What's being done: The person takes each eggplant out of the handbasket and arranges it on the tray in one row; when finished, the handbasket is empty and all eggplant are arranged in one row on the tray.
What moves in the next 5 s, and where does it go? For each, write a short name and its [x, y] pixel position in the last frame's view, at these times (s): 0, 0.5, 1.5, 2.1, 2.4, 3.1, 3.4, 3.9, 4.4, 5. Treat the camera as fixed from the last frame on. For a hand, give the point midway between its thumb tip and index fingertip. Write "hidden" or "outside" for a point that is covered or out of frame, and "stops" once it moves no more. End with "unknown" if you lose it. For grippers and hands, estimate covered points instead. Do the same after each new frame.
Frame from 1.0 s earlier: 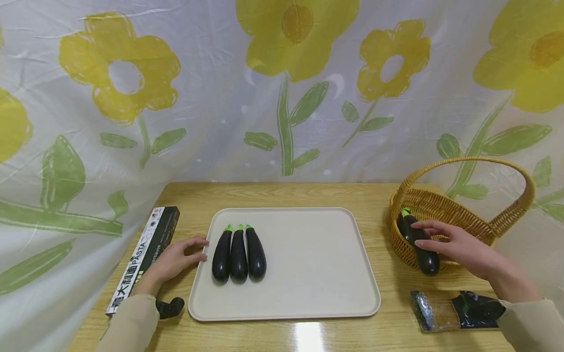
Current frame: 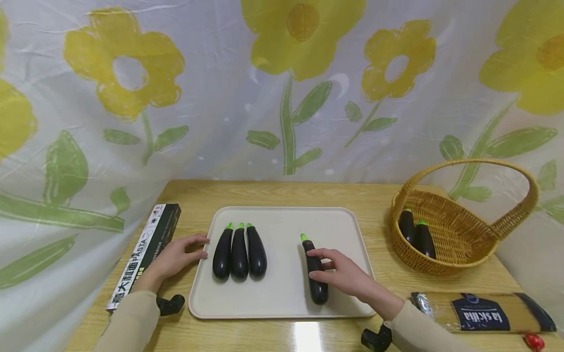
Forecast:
dark purple eggplant: [316, 271] [287, 256] [271, 251] stops
right hand: [302, 262] [275, 248] [262, 241] [263, 244] [276, 245] [378, 220] [417, 203] [438, 202] [420, 222] [410, 232]

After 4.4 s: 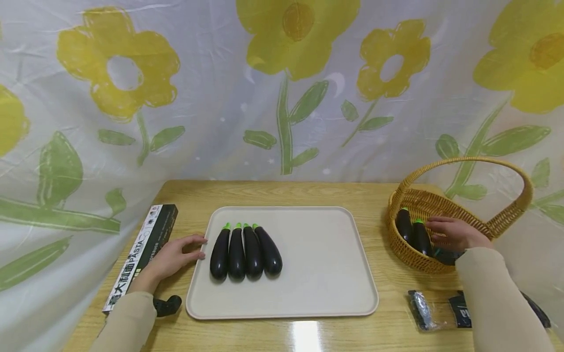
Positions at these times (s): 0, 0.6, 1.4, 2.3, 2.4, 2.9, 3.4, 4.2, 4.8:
dark purple eggplant: [421, 240] [420, 240] [426, 237] [438, 239] [438, 239] [437, 235] [424, 241] [353, 252] [305, 255]
right hand: [417, 220] [406, 230] [414, 226] [421, 222] [422, 222] [419, 221] [408, 227] [338, 241] [291, 248]

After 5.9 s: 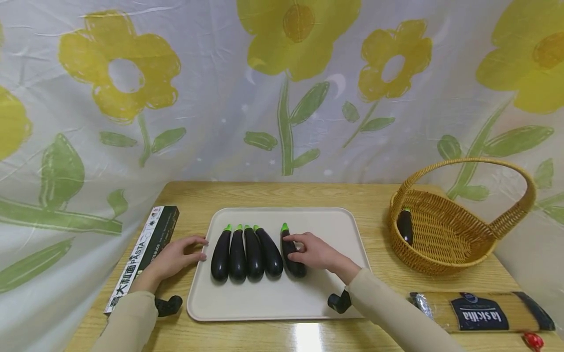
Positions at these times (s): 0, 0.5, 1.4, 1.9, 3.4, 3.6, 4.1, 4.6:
dark purple eggplant: [405, 228] [405, 228] [405, 228] [405, 228] [405, 228] [405, 228] [406, 228] [417, 229]
right hand: [280, 246] [280, 248] [281, 250] [280, 249] [409, 206] [408, 207] [393, 218] [402, 221]

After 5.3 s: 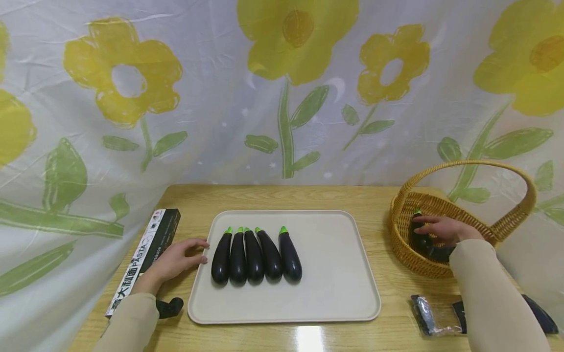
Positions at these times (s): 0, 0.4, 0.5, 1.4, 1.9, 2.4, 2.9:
dark purple eggplant: [421, 235] [425, 230] [427, 229] [394, 258] [323, 260] [311, 251] [308, 252]
right hand: [406, 225] [407, 223] [407, 223] [379, 253] [311, 258] [299, 247] [298, 250]

